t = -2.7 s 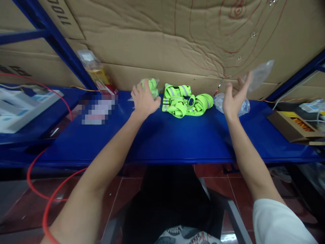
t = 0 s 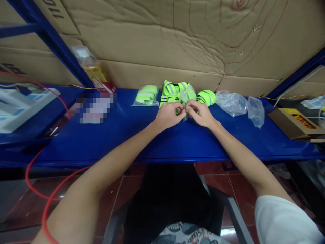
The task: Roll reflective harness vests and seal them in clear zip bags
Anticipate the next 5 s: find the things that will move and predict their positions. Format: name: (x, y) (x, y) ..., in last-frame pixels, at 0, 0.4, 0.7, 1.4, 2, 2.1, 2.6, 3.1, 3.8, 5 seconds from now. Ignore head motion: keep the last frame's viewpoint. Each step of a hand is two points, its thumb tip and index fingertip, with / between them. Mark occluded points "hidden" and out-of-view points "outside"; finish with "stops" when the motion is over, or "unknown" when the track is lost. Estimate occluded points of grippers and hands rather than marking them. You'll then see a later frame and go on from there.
clear zip bag: (188, 99) (188, 99) (188, 99) (189, 98) (189, 97) (188, 97) (188, 97) (188, 100) (185, 95) (233, 69)
left hand: (184, 111)/(182, 113) (183, 110)/(183, 114) (184, 111)/(184, 114) (186, 111)/(183, 113) (185, 111)/(182, 113) (184, 112)/(181, 114) (184, 110)/(181, 116) (175, 105)/(172, 110) (180, 107)/(186, 101) unknown
right hand: (185, 108)/(187, 112) (186, 105)/(191, 112) (185, 106)/(189, 112) (185, 106)/(184, 110) (186, 107)/(187, 109) (186, 109)/(188, 110) (187, 111)/(189, 113) (197, 100)/(201, 103) (188, 105)/(184, 106) (249, 81)/(243, 84)

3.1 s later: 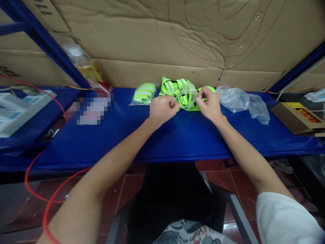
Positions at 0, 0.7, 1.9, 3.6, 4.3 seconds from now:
clear zip bag: (187, 97) (183, 93) (233, 63) (251, 86) (251, 86)
neon reflective harness vest: (187, 97) (183, 92) hidden hidden (170, 88)
clear zip bag: (143, 94) (143, 94) (143, 94) (177, 89) (188, 97)
neon reflective harness vest: (144, 93) (144, 93) (144, 93) (177, 90) (190, 96)
left hand: (174, 103)/(170, 108) (179, 105)/(185, 99) unknown
right hand: (196, 97)/(201, 100) (187, 103)/(183, 104) (251, 75)/(245, 79) (193, 91)/(195, 82) (184, 102)/(189, 107)

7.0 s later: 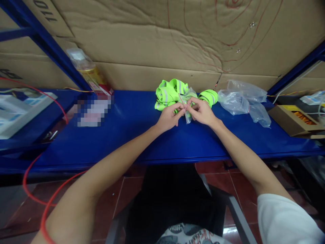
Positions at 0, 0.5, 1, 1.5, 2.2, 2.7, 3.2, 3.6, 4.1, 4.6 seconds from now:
clear zip bag: (189, 100) (192, 99) (191, 98) (192, 99) (188, 101) (185, 103) (190, 94) (185, 98) (256, 67) (239, 84)
neon reflective harness vest: (190, 98) (191, 97) (191, 96) (192, 96) (188, 102) (188, 101) (192, 93) (189, 97) (177, 83) (185, 99)
left hand: (186, 111)/(185, 112) (187, 109)/(184, 111) (187, 110)/(184, 111) (184, 112)/(181, 114) (177, 108)/(174, 108) (184, 112)/(187, 106) (178, 96)/(178, 90) (182, 105)/(180, 100) (167, 95)/(165, 94) (171, 103)/(181, 91)
right hand: (182, 107)/(189, 110) (183, 107)/(187, 110) (183, 104)/(187, 110) (185, 110)/(189, 112) (194, 98)/(198, 103) (186, 105)/(189, 110) (216, 82)/(202, 79) (208, 85)/(196, 93) (254, 82)/(261, 74) (225, 84)/(240, 74)

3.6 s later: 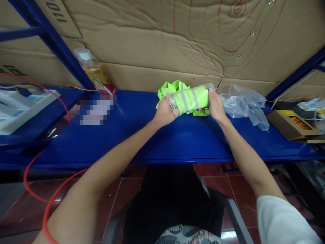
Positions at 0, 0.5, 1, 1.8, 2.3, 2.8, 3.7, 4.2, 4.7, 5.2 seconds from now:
clear zip bag: (191, 99) (257, 72) (242, 90) stops
neon reflective harness vest: (191, 99) (179, 85) (187, 101) (182, 104) (208, 96) (196, 107) (195, 140) (196, 159) (190, 157) (206, 143)
left hand: (184, 106)/(182, 101) (169, 96)/(167, 95) (173, 104)/(183, 93) (176, 103)/(177, 94) (177, 112)/(178, 105) (189, 119)/(192, 94) (198, 132)/(180, 134) (178, 156)/(183, 144) (183, 139)/(178, 134) (197, 128)/(190, 128)
right hand: (210, 88)/(198, 95) (253, 86)/(260, 79) (226, 87)/(240, 79) (184, 114)/(185, 93) (209, 88)/(193, 91) (188, 113)/(184, 113) (198, 129)/(189, 126) (214, 148)/(194, 143) (193, 134)/(183, 126) (189, 112)/(186, 105)

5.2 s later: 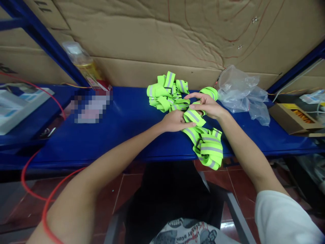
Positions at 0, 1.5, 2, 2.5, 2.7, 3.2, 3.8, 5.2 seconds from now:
neon reflective harness vest: (204, 139) (192, 93) (193, 117) (179, 120) (183, 117) (193, 121) (183, 121) (190, 154)
left hand: (195, 125)/(188, 124) (118, 77)/(160, 80) (192, 113)/(186, 88) (169, 90)/(171, 93) (169, 91)/(169, 95) (191, 130)/(192, 103) (174, 83)/(170, 86) (168, 137)/(185, 125)
right hand: (187, 108)/(184, 101) (224, 77)/(210, 77) (202, 81)/(191, 89) (187, 111)/(189, 98) (197, 101)/(200, 92) unknown

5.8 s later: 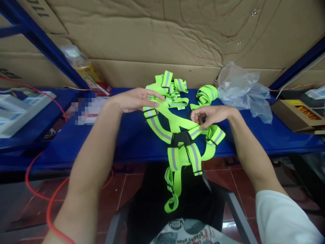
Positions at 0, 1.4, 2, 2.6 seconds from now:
neon reflective harness vest: (182, 140) (177, 137) (182, 134) (178, 111)
left hand: (162, 107)/(164, 102) (146, 120)/(147, 116) (149, 110)/(149, 108) (142, 91)/(139, 88)
right hand: (199, 134)/(195, 124) (206, 126)/(199, 123) (212, 125)/(208, 122) (210, 102)/(211, 102)

